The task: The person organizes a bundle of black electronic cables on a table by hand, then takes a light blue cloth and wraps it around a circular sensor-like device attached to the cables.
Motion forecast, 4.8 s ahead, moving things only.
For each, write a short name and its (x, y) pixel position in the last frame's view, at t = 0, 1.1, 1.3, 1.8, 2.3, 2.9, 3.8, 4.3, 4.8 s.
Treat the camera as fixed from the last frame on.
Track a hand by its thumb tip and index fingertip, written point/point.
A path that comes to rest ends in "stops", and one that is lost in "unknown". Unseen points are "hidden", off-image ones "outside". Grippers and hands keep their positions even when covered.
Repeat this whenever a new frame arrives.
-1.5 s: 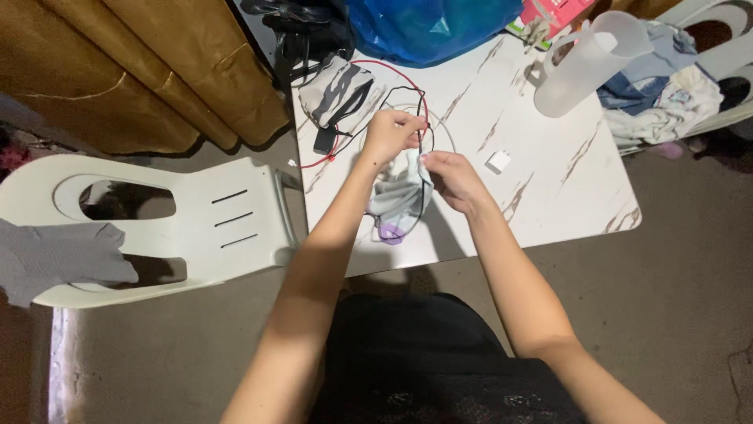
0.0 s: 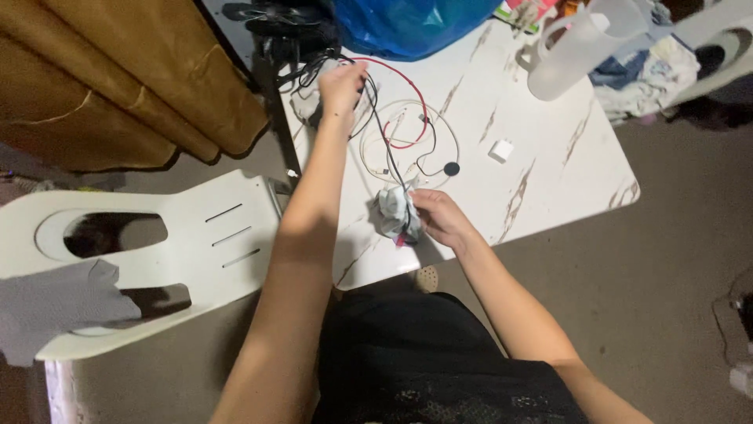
black cable with red plugs: (379, 124) (368, 134) (372, 133) (365, 140) (363, 161) (386, 162) (381, 163) (393, 172) (406, 163)
light blue cloth with purple trim: (398, 212) (397, 219) (406, 222) (433, 217) (431, 231) stops
left hand: (365, 67)/(366, 73) (406, 160)/(419, 165) (413, 162)/(426, 167) (385, 160)/(395, 157) (384, 179)/(391, 184) (406, 179)/(408, 174) (397, 194)/(394, 193) (402, 157)/(400, 153) (424, 154)/(427, 154)
right hand: (411, 194)/(403, 199) (409, 206)/(399, 201) (412, 210)/(403, 210) (493, 196)/(487, 197) (401, 207)/(397, 190) (441, 165)/(434, 176) (415, 154)/(406, 160) (427, 154)/(431, 182) (467, 145)/(464, 160)

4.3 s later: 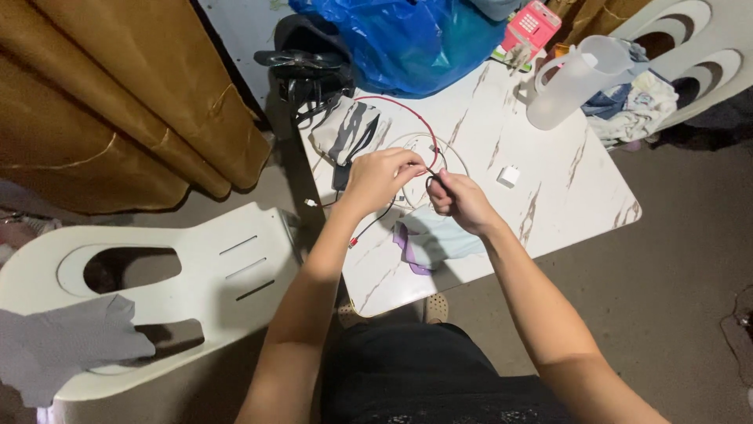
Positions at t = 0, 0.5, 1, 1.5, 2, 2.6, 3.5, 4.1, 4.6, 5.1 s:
black cable with red plugs: (412, 185) (423, 177) (452, 189) (459, 185) (460, 188) (447, 190) (456, 174) (435, 204) (437, 195) (446, 205)
left hand: (423, 170)/(420, 167) (439, 169)/(441, 169) (453, 201)/(454, 190) (463, 179)/(456, 182) (455, 172)/(457, 167) (438, 166)/(435, 167) (435, 206)/(432, 195) (444, 215)/(443, 202) (446, 187)/(446, 180) (432, 175)/(436, 170)
right hand: (443, 168)/(447, 194) (482, 158)/(481, 171) (516, 132)/(516, 129) (470, 170)/(458, 169) (478, 168)/(479, 189) (462, 166)/(460, 184) (485, 147)/(472, 158) (429, 174)/(421, 188) (446, 191)/(433, 200) (452, 184)/(448, 194)

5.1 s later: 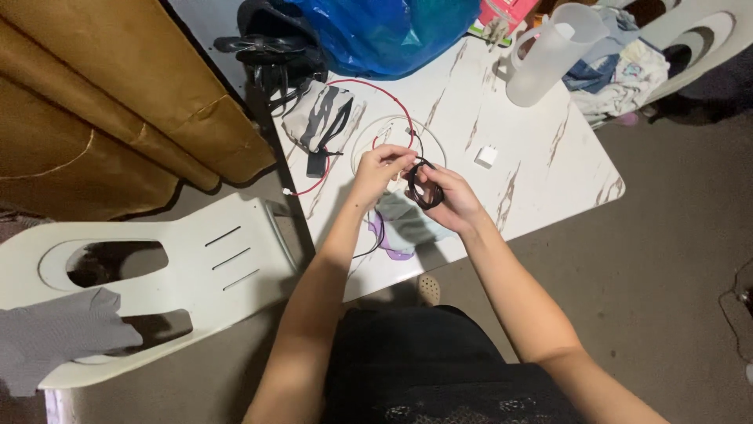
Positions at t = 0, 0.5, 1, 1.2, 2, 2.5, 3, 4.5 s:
black cable with red plugs: (424, 188) (438, 154) (435, 145) (425, 144) (424, 190) (400, 180) (415, 144) (403, 194)
left hand: (409, 159)/(413, 153) (412, 175)/(411, 169) (427, 221)/(429, 206) (426, 203)/(427, 201) (407, 167)/(410, 162) (376, 164)/(377, 158) (388, 184)/(389, 184) (397, 184)/(397, 178)
right hand: (428, 167)/(424, 178) (455, 124)/(447, 136) (436, 116)/(427, 126) (411, 135)/(408, 147) (416, 183)/(413, 193) (399, 166)/(386, 167) (430, 114)/(417, 119) (390, 198)/(389, 202)

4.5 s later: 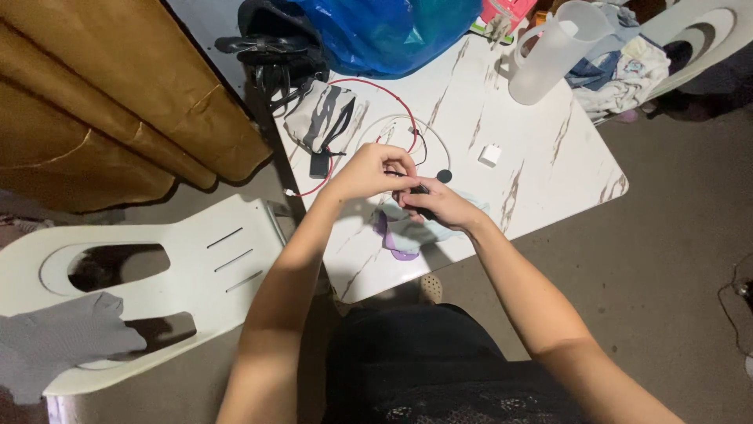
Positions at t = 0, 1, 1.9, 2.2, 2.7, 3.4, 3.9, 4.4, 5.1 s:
black cable with red plugs: (418, 194) (422, 173) (431, 168) (424, 171) (412, 174) (423, 172) (381, 178) (346, 161) (333, 152)
left hand: (411, 184)/(412, 178) (401, 162)/(400, 155) (421, 176)/(411, 163) (418, 175)/(412, 153) (401, 178)/(403, 161) (435, 193)/(428, 178) (389, 183)/(368, 160) (324, 158)/(336, 149) (334, 145)/(329, 143)
right hand: (404, 198)/(402, 202) (422, 164)/(410, 159) (430, 163)/(425, 154) (424, 168)/(425, 157) (419, 172)/(420, 155) (437, 167)/(433, 154) (400, 170)/(400, 154) (358, 146)/(356, 138) (346, 142)/(348, 138)

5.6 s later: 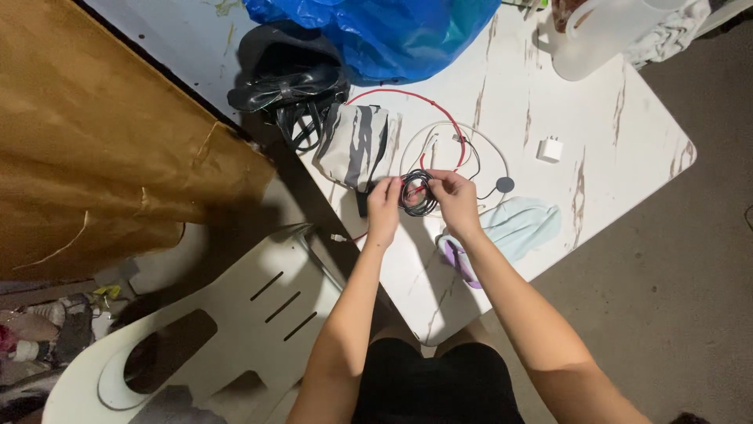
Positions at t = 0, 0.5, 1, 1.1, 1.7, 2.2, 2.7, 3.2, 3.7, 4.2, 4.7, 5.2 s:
black cable with red plugs: (418, 193) (429, 191) (435, 194) (439, 196) (450, 202) (453, 201) (451, 200) (440, 202) (447, 194) (444, 197) (433, 203) (460, 185)
grey and black patterned pouch: (356, 144) (356, 144) (356, 144) (356, 144) (356, 144) (356, 144) (356, 144) (356, 144) (356, 144) (356, 144) (356, 144) (343, 131)
left hand: (397, 179)/(405, 181) (402, 187)/(405, 176) (415, 180)/(417, 179) (433, 188)/(420, 179) (432, 195)/(432, 179) (439, 199)/(436, 175) (438, 197)/(436, 180) (421, 184)/(426, 177) (429, 188)/(427, 179) (427, 187)/(426, 181) (414, 194)/(416, 193) (369, 152)/(354, 122)
right hand: (432, 182)/(427, 173) (443, 179)/(437, 163) (455, 182)/(445, 166) (457, 183)/(451, 170) (457, 182)/(457, 170) (462, 177)/(448, 173) (454, 185)/(443, 176) (457, 183)/(452, 168) (456, 173)/(456, 159) (448, 178)/(443, 164) (438, 192)/(426, 184) (468, 177)/(457, 169)

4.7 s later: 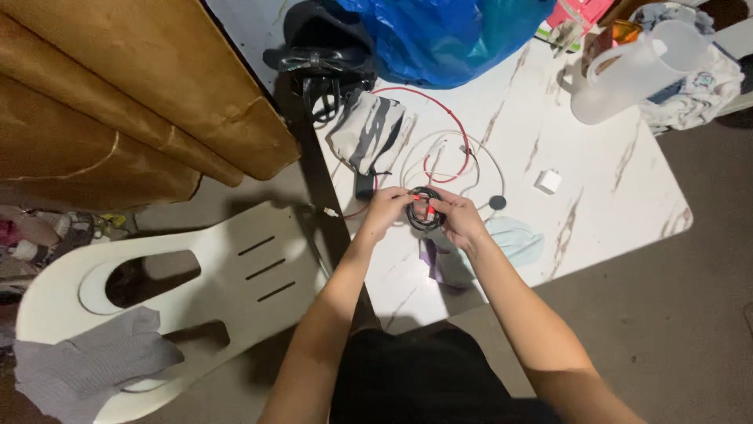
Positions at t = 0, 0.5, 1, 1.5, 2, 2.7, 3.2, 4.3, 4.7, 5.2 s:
black cable with red plugs: (426, 208) (458, 200) (475, 177) (447, 207) hidden hidden hidden hidden hidden hidden
light blue cloth with purple trim: (482, 253) (482, 253) (482, 253) (482, 253) (482, 253) (482, 253) (482, 253) (482, 253) (482, 253) (499, 253)
grey and black patterned pouch: (368, 132) (361, 119) (398, 154) (432, 193) (426, 196) (424, 201) (402, 165) (383, 132) (405, 147) (405, 147)
left hand: (411, 195)/(414, 196) (380, 148)/(373, 117) (385, 143)/(387, 137) (435, 210)/(428, 189) (436, 217)/(433, 197) (446, 232)/(441, 201) (394, 192)/(402, 162) (379, 166)/(375, 138) (434, 229)/(438, 221) (456, 255)/(454, 245)
right hand: (433, 198)/(424, 188) (468, 194)/(459, 184) (485, 171)/(477, 159) (450, 196)/(456, 192) (444, 208)/(444, 197) (459, 200)/(451, 202) (440, 176)/(431, 169) (490, 262)/(486, 256) (534, 247)/(545, 236) (556, 229)/(552, 227)

